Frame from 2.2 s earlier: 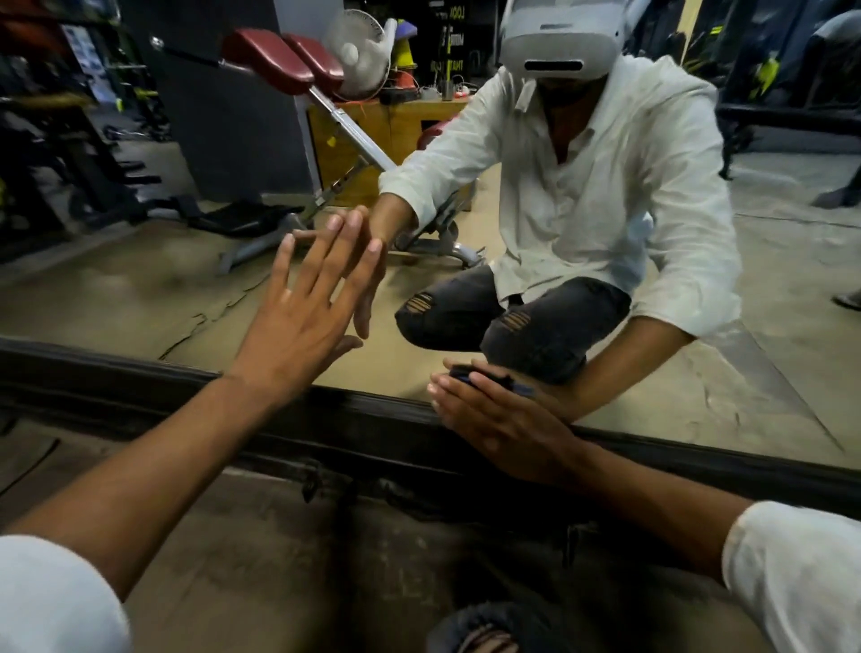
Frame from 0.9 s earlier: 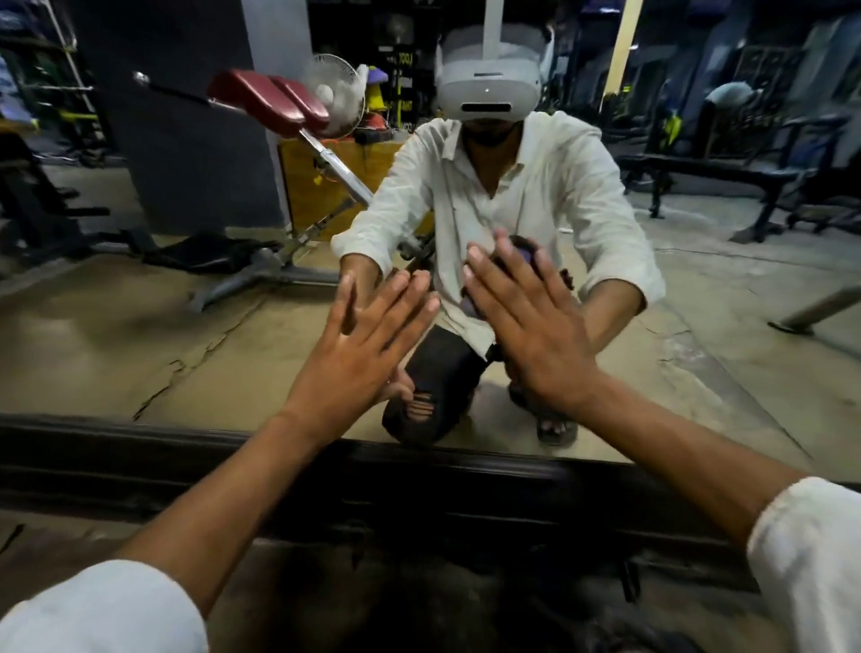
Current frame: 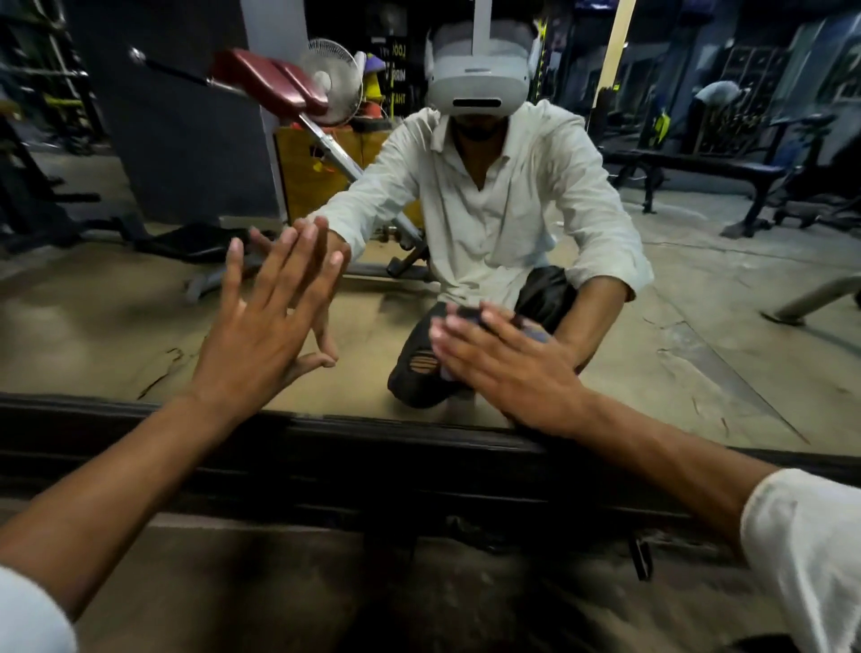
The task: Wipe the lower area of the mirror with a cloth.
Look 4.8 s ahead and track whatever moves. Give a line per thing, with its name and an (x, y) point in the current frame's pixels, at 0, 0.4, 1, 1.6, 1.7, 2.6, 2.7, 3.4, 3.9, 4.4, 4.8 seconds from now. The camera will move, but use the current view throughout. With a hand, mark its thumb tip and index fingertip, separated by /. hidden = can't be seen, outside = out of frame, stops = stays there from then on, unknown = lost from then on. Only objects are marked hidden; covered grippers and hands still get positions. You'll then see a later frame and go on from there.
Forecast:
dark grey-blue cloth: (487, 334) (449, 203) (392, 375) (364, 404) (347, 407) (255, 214) (243, 258) (267, 381) (158, 232) (174, 350) (178, 385)
left hand: (330, 351)/(324, 242) (319, 312)/(311, 179) (314, 349)/(306, 249) (256, 370)/(264, 293) (259, 368)/(267, 293) (170, 314)/(130, 194) (171, 313)/(132, 197) (140, 339)/(107, 248) (81, 322)/(26, 224) (85, 335)/(38, 241) (84, 340)/(42, 257)
right hand: (461, 371)/(429, 343) (429, 248)/(394, 202) (381, 415)/(342, 386) (353, 442)/(317, 417) (335, 445)/(298, 423) (253, 255)/(207, 204) (245, 294)/(197, 258) (270, 421)/(226, 398) (154, 278)/(111, 239) (163, 381)/(120, 361) (156, 428)/(118, 406)

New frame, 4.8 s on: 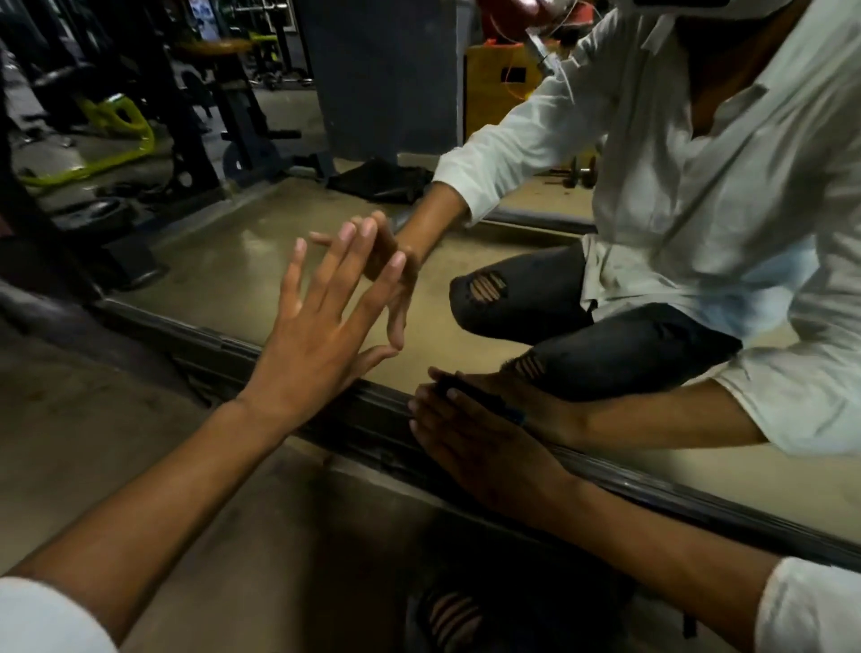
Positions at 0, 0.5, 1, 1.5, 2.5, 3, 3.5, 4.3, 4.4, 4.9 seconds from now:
dark grey-blue cloth: (474, 399) (414, 367) (413, 282) (408, 252) (351, 245) (347, 300) (330, 280) (296, 333) (303, 336) (292, 335)
left hand: (391, 336)/(381, 245) (343, 315)/(341, 224) (341, 319)/(340, 229) (335, 317)/(334, 232) (284, 286)/(242, 178) (271, 277)/(238, 180) (251, 294)/(232, 203) (228, 305)/(204, 231) (229, 307)/(205, 233) (221, 290)/(205, 235)
right hand: (452, 446)/(416, 414) (393, 402)/(371, 374) (399, 331)/(362, 292) (393, 294)/(368, 239) (346, 289)/(304, 245) (328, 338)/(310, 305) (319, 320)/(286, 286) (299, 369)/(256, 337) (304, 373)/(263, 337) (285, 371)/(254, 339)

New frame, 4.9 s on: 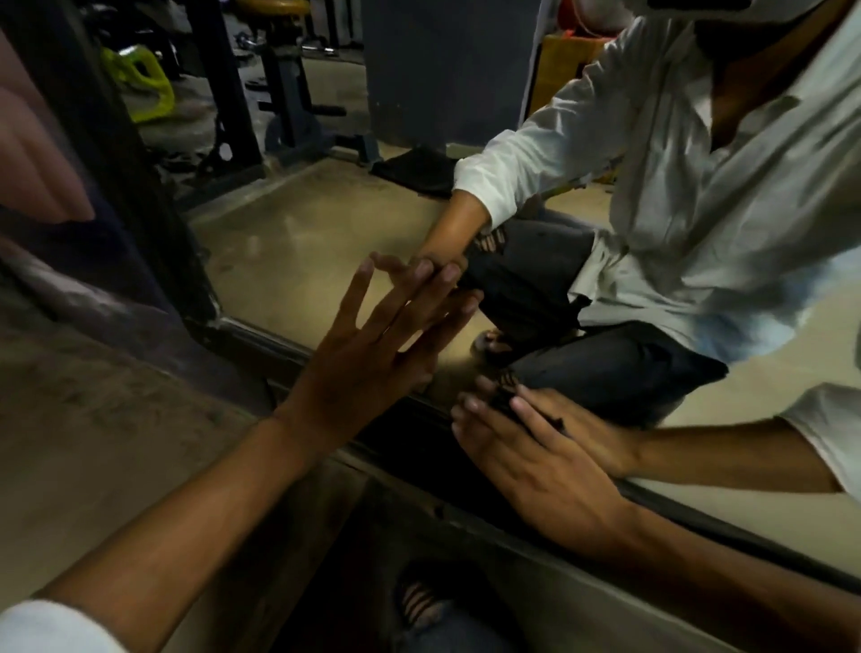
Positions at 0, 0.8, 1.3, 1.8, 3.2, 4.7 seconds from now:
dark grey-blue cloth: (518, 411) (462, 334) (375, 154) (363, 344) (226, 292) (208, 378)
left hand: (438, 347)/(456, 283) (346, 276)/(330, 145) (304, 273)/(299, 164) (283, 285)/(263, 200) (176, 299)/(120, 193) (191, 358)/(207, 347)
right hand: (507, 456)/(466, 412) (446, 358)/(414, 315) (366, 215)/(323, 146) (353, 384)/(314, 349) (218, 331)/(179, 294) (181, 299)/(202, 341)

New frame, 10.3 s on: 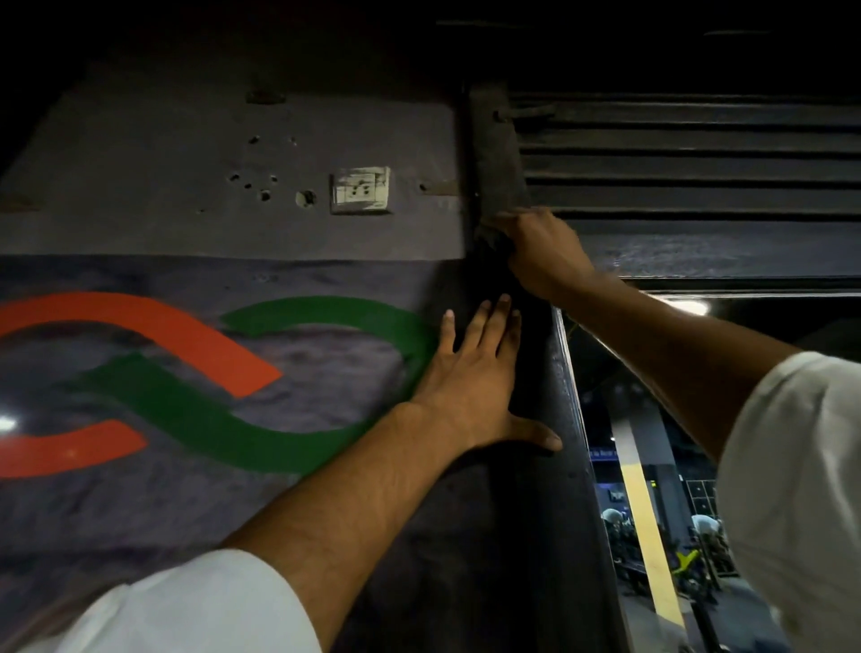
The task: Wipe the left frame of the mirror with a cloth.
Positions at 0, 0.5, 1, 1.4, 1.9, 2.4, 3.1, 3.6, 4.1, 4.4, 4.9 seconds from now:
dark grey-blue cloth: (495, 240) (499, 291) (532, 290) (544, 265) (519, 296) (512, 446) (613, 614) (535, 589) (568, 577) outside outside
left hand: (558, 440)/(514, 304) (557, 440)/(513, 313) (553, 440)/(504, 318) (555, 475)/(513, 329) (551, 527)/(517, 361) outside/(525, 470) outside/(532, 496) outside outside outside outside
right hand: (515, 243)/(484, 216) (512, 298)/(479, 269) (540, 325)/(514, 281) (561, 274)/(537, 245) (540, 296)/(512, 269) (526, 466)/(485, 424) (623, 626)/(574, 538) (547, 640)/(511, 558) (587, 606)/(549, 522) outside outside

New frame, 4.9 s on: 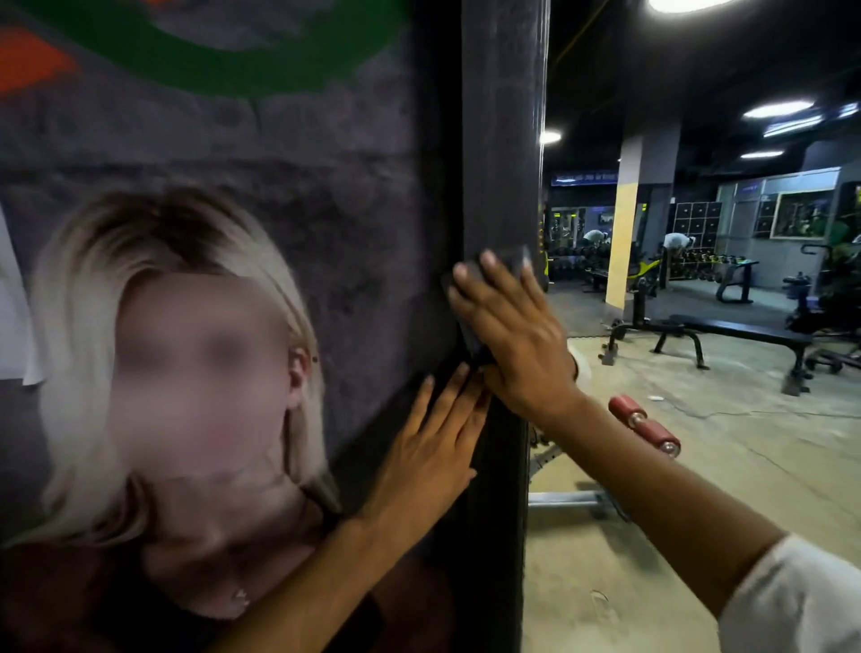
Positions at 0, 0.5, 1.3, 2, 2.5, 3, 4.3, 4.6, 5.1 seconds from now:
dark grey-blue cloth: (491, 307) (515, 288) (483, 445) (518, 507) (496, 409) (516, 489) (496, 610) (506, 620) (477, 601)
left hand: (466, 475)/(470, 380) (474, 487)/(478, 395) (456, 577)/(465, 493) (466, 584)/(481, 497) (472, 602)/(482, 510) outside/(482, 565) outside/(488, 590) outside/(487, 609) outside/(479, 631)
right hand: (480, 326)/(459, 276) (535, 319)/(520, 252) (475, 475)/(454, 427) (519, 531)/(507, 482) (510, 442)/(488, 381) (517, 512)/(504, 462) (498, 629)/(476, 593) (518, 633)/(497, 608) (475, 629)/(454, 589)

